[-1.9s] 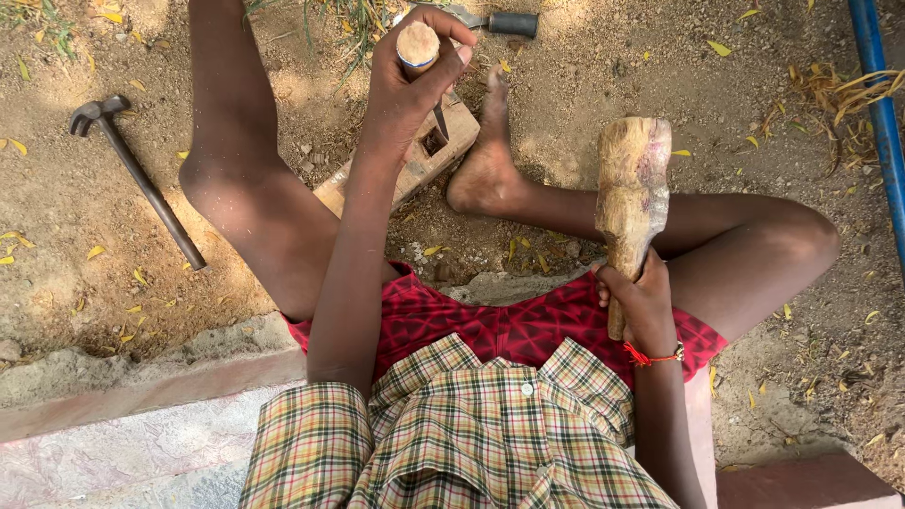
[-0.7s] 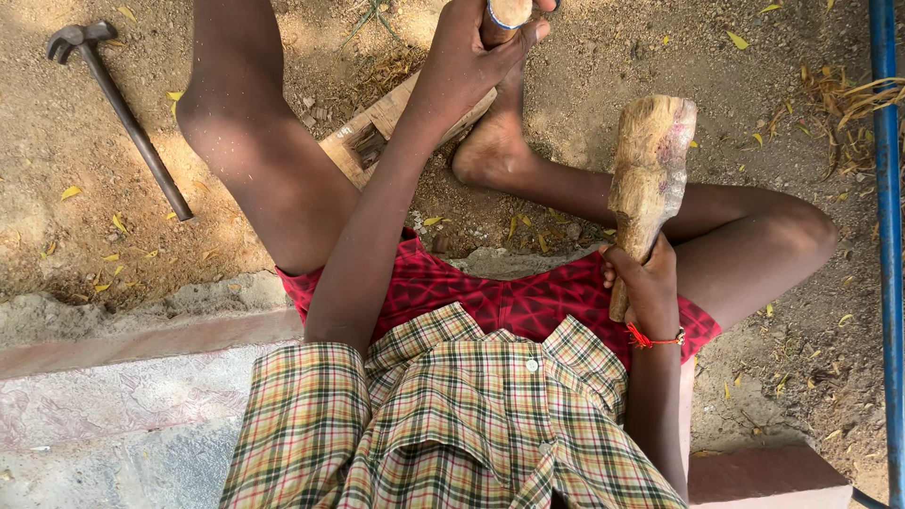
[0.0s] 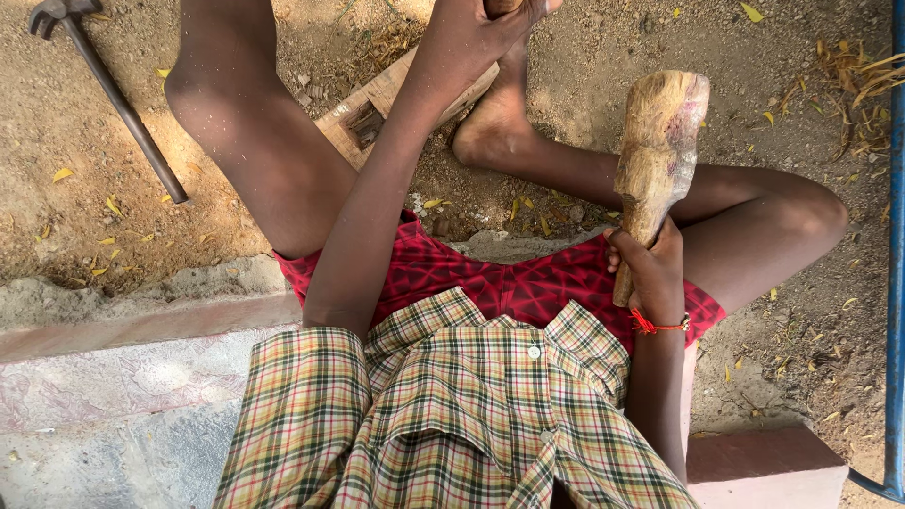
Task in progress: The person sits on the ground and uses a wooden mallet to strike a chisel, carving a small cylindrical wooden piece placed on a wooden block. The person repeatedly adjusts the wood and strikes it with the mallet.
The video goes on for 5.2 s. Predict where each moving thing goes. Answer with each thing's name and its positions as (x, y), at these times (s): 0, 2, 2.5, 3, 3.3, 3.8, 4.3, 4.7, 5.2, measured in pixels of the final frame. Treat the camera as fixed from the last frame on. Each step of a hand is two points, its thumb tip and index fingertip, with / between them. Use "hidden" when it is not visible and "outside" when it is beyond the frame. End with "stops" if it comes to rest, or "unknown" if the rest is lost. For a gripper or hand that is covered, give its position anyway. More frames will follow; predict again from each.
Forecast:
wooden mallet: (656, 158) (684, 120) (722, 135) (722, 131) (635, 97) (624, 97) (849, 30) outside outside
wooden-handled chisel: (498, 9) hidden hidden hidden outside outside outside outside (589, 3)
right hand: (611, 231)/(626, 212) (602, 233)/(620, 210) (621, 245)/(641, 220) (634, 215)/(680, 169) (589, 219)/(603, 169) (581, 216)/(601, 195) (625, 147)/(645, 132) outside outside

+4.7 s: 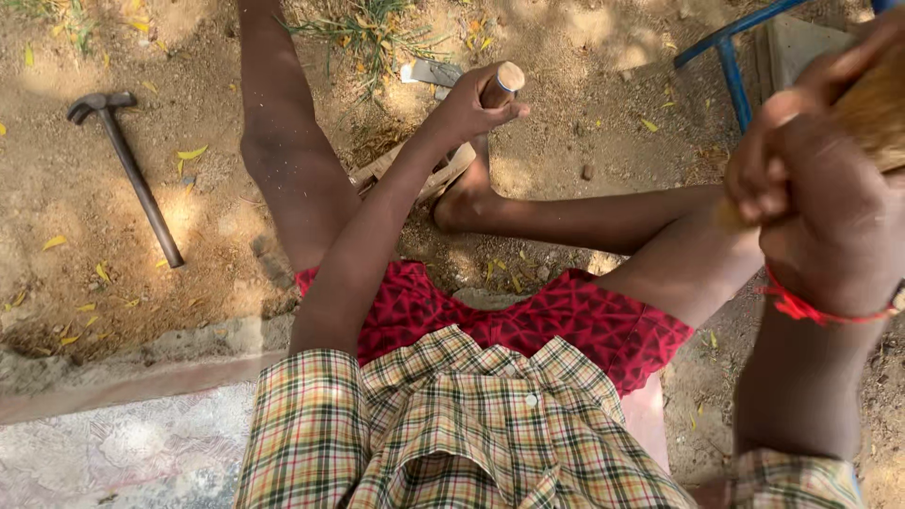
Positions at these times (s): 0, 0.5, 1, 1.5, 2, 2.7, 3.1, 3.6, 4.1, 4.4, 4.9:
wooden mallet: (870, 113) (822, 104) (665, 106) (572, 152) (598, 114) (582, 137) (866, 234) outside (820, 125) (727, 136) (856, 186)
wooden-handled chisel: (498, 91) (514, 102) (507, 94) (495, 93) (495, 101) (495, 86) (492, 114) (498, 106) (508, 123) (509, 117) (506, 113)
left hand: (530, 117)/(525, 82) (535, 130)/(528, 75) (529, 118)/(518, 62) (521, 123)/(521, 76) (521, 127)/(517, 81) (518, 111)/(499, 62) (524, 140)/(515, 95) (521, 134)/(510, 88) (526, 144)/(516, 99) (525, 143)/(517, 91) (522, 141)/(519, 89)
right hand: (800, 139)/(809, 119) (755, 163)/(774, 129) (621, 244)/(623, 214) (557, 250)/(561, 233) (583, 210)/(590, 205) (557, 227)/(561, 210) (727, 171)/(755, 160) (836, 204)/(871, 186) (719, 225)/(736, 206) (565, 195)/(586, 178) (709, 178)/(747, 166)

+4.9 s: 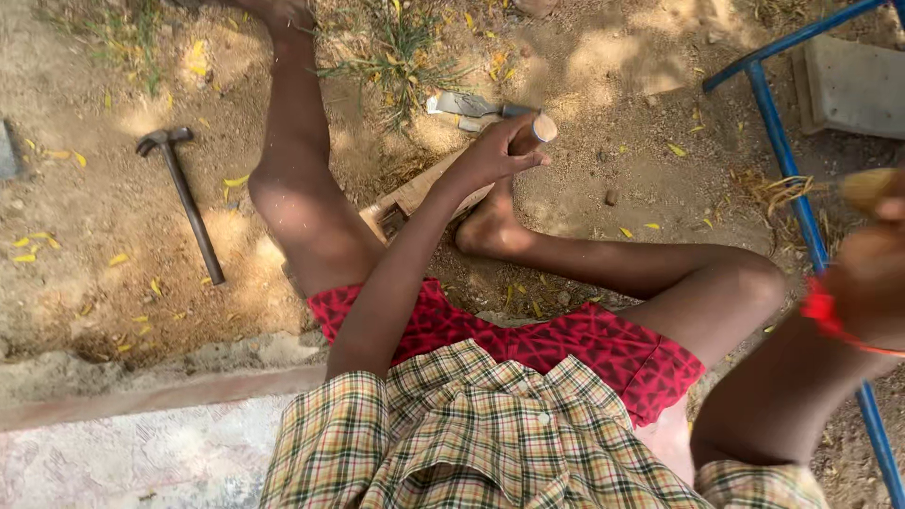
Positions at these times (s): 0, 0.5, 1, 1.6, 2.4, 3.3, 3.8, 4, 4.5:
wooden mallet: (874, 191) (856, 283) (778, 135) (782, 114) hidden (544, 178) (526, 164) (742, 109) (520, 182)
wooden-handled chisel: (527, 139) (522, 142) (514, 137) (525, 137) (520, 140) (494, 146) (503, 140) (505, 139) (497, 144)
left hand: (543, 164)/(539, 114) (545, 167)/(535, 111) (534, 161)/(525, 112) (542, 159)/(535, 106) (538, 166)/(538, 115) (526, 162)/(530, 120) (517, 160)/(517, 117) (520, 161)/(511, 110) (521, 157)/(517, 106)
right hand: (721, 190)/(759, 176) (799, 223)/(818, 198) (644, 246)/(646, 234) (622, 247)/(621, 244) (682, 226)/(679, 229) (537, 276)/(543, 265) (521, 254)/(526, 241) (639, 253)/(646, 238) (522, 274)/(521, 264)

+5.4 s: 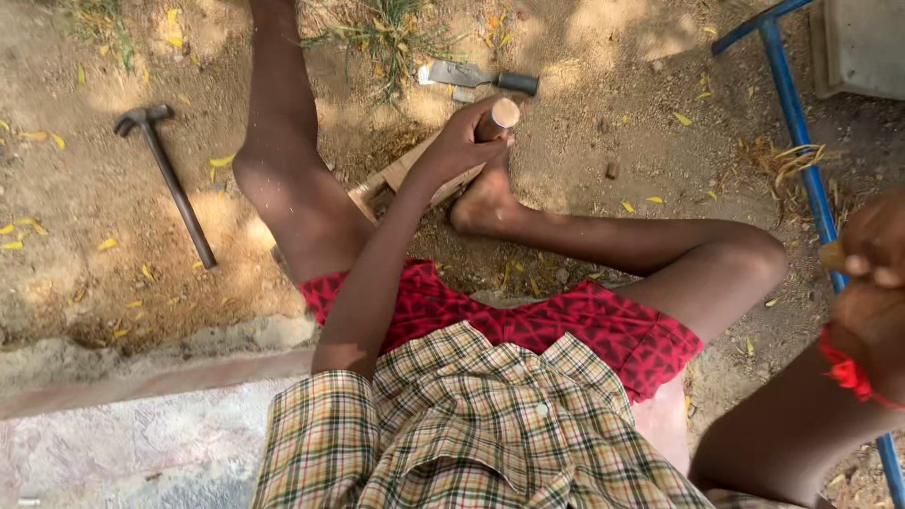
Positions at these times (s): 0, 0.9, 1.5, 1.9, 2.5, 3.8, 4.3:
wooden mallet: (837, 256) (640, 191) (617, 195) (614, 191) stops
wooden-handled chisel: (492, 126) (515, 105) (453, 109) (472, 112) (482, 62) (465, 70) (522, 66)
left hand: (515, 148)/(510, 94) (561, 112)/(538, 110) (483, 73)/(463, 105) (509, 89)/(483, 114) (521, 39)/(499, 60) (501, 40)/(491, 41) (563, 70)/(543, 60)
right hand: (898, 236)/(868, 228) (586, 254)/(596, 253) (572, 251)/(582, 252) (570, 250)/(581, 250) (576, 255)/(584, 254) (576, 247)/(586, 247) (577, 244)/(587, 244)

